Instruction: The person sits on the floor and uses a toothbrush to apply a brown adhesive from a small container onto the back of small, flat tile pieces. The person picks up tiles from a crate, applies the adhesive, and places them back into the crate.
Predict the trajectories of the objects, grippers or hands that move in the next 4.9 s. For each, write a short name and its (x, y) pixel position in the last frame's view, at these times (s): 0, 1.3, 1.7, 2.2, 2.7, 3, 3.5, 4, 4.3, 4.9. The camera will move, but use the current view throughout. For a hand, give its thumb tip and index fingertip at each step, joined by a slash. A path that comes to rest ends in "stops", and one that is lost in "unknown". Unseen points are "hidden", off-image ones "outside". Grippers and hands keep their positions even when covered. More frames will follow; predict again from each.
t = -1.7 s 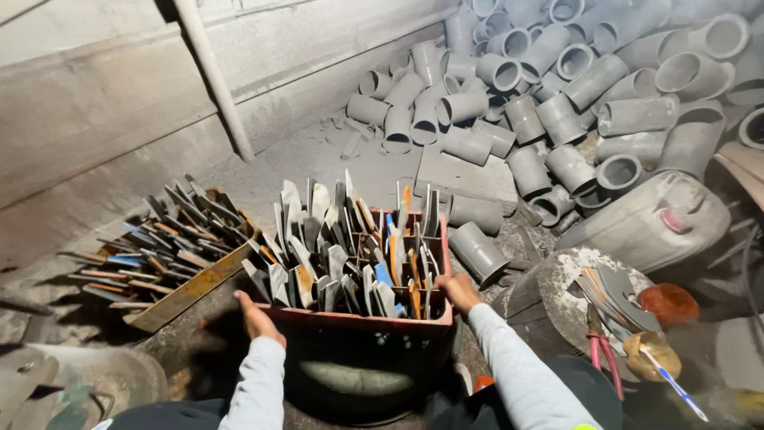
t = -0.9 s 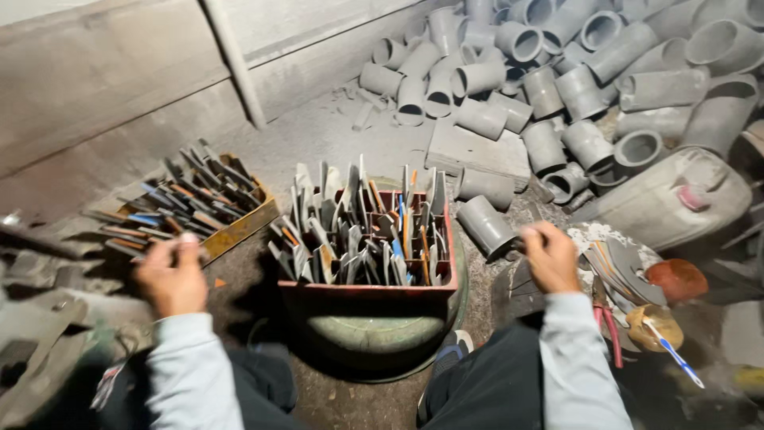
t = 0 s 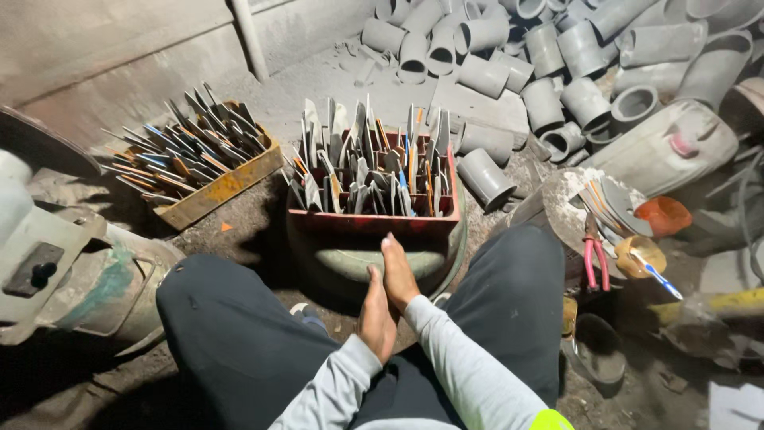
left hand: (363, 267)/(386, 256) (358, 280)/(398, 274) (328, 279)/(377, 271) (333, 263)/(369, 254) (362, 266)/(375, 256) (384, 279)/(397, 272) (366, 271)/(392, 266) (344, 264)/(402, 267) (333, 265)/(385, 261) (349, 278)/(379, 263)
right hand: (383, 245)/(382, 232) (390, 258)/(387, 280) (390, 272)/(389, 282) (369, 289)/(371, 289) (380, 275)/(379, 263) (396, 265)/(397, 253) (384, 281)/(391, 258) (412, 272)/(411, 284) (408, 272)/(411, 277) (389, 287)/(389, 277)

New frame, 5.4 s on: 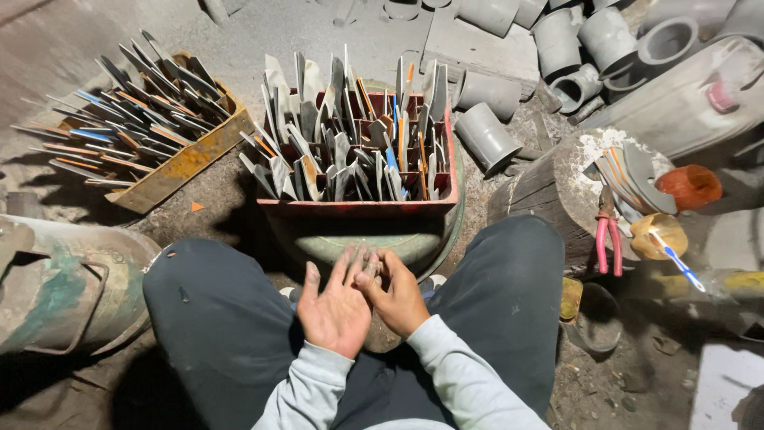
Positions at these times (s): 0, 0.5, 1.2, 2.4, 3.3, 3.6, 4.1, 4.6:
bunch of gray and orange flat pieces: (431, 173) (431, 173) (431, 173) (434, 178) (450, 167) (383, 252) (373, 271) (388, 266)
left hand: (315, 265)/(358, 246) (294, 265)/(347, 252) (320, 266)/(349, 257) (377, 270)/(373, 251) (375, 253)/(371, 240) (360, 227)/(360, 214) (362, 245)/(360, 229) (357, 243)/(363, 240)
right hand: (367, 268)/(371, 264) (357, 277)/(363, 262) (369, 262)/(380, 270) (415, 198)/(436, 185) (447, 174)/(438, 180) (385, 252)/(381, 265) (374, 274)/(381, 290) (401, 263)/(407, 263)

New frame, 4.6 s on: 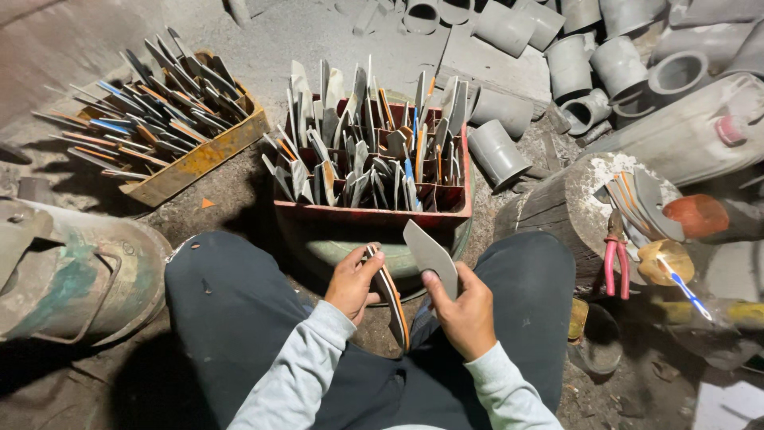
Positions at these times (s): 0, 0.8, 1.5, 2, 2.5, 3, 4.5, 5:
bunch of gray and orange flat pieces: (412, 281) (392, 281) (397, 291) (401, 289) (404, 293) (395, 291) (409, 303) (416, 314)
left hand: (379, 256)/(384, 252) (353, 241)/(370, 243) (383, 258)/(385, 254) (379, 252)/(397, 237) (379, 257)/(392, 233) (379, 258)/(384, 240) (382, 261)/(393, 259) (399, 275)/(399, 262)
right hand: (426, 279)/(431, 280) (413, 313)/(413, 276) (402, 315)/(402, 275) (414, 318)/(410, 282) (417, 317)/(416, 281) (415, 319)/(420, 284) (434, 320)/(432, 282) (431, 323)/(427, 291)

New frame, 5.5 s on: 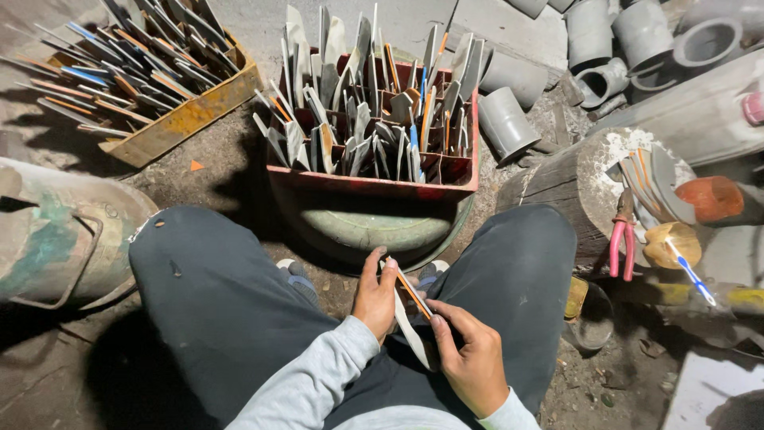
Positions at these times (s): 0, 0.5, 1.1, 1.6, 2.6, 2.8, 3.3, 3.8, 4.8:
bunch of gray and orange flat pieces: (412, 307) (410, 308) (389, 253) (390, 225) (397, 227) (397, 228) (403, 223) (404, 226) (387, 221)
left hand: (391, 263)/(393, 251) (393, 259)/(403, 252) (368, 204)/(383, 201) (371, 175)/(378, 157) (372, 163)/(388, 156) (376, 167)/(392, 160) (393, 177)/(405, 172) (387, 176)/(398, 170) (353, 208)/(376, 154)
right hand: (435, 318)/(432, 302) (422, 339)/(420, 312) (394, 297)/(399, 259) (394, 270)/(401, 230) (430, 283)/(410, 229) (426, 282)/(412, 236) (418, 276)/(417, 236) (421, 279)/(419, 233) (412, 247)/(433, 242)

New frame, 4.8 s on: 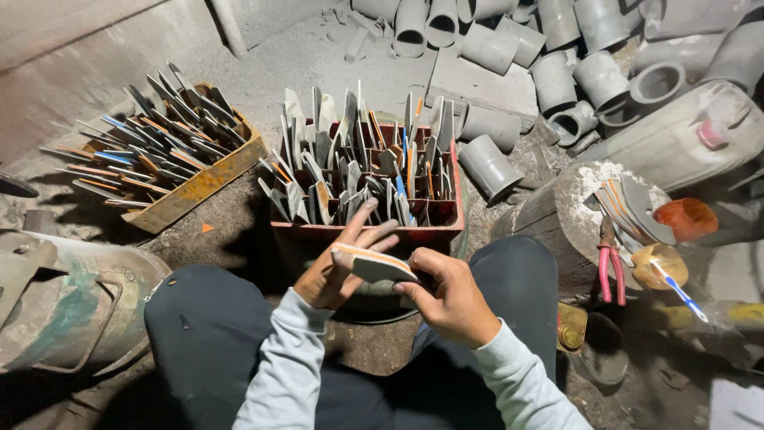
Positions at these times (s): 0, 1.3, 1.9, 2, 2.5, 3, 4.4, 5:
bunch of gray and orange flat pieces: (375, 264) (374, 296) (370, 304) (373, 305) (368, 292) (398, 284) (459, 203) (448, 212)
left hand: (340, 255)/(362, 204) (316, 223)/(357, 255) (316, 221)/(356, 262) (318, 225)/(356, 268) (313, 221)/(360, 242) (304, 187)/(359, 187) (367, 234)/(381, 240) (310, 303)/(335, 276)
right hand: (400, 287)/(419, 280) (402, 272)/(400, 300) (400, 258)/(394, 285) (401, 260)/(396, 286) (395, 258)/(392, 284) (422, 268)/(414, 274) (454, 198)/(469, 203) (339, 288)/(341, 287)

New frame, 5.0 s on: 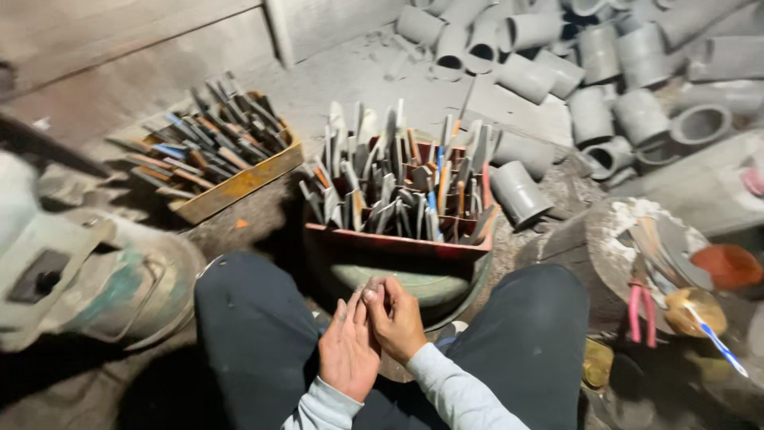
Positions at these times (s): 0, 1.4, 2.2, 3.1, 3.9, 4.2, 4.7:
left hand: (344, 300)/(368, 279) (350, 323)/(359, 296) (321, 321)/(357, 306) (340, 337)/(346, 319) (331, 312)/(392, 315) (363, 332)/(383, 320) (371, 372)/(365, 336)
right hand: (371, 291)/(372, 290) (359, 292)/(366, 302) (377, 318)/(379, 306) (400, 287)/(406, 297) (368, 316)/(369, 303) (374, 342)/(369, 324) (377, 375)/(384, 373)

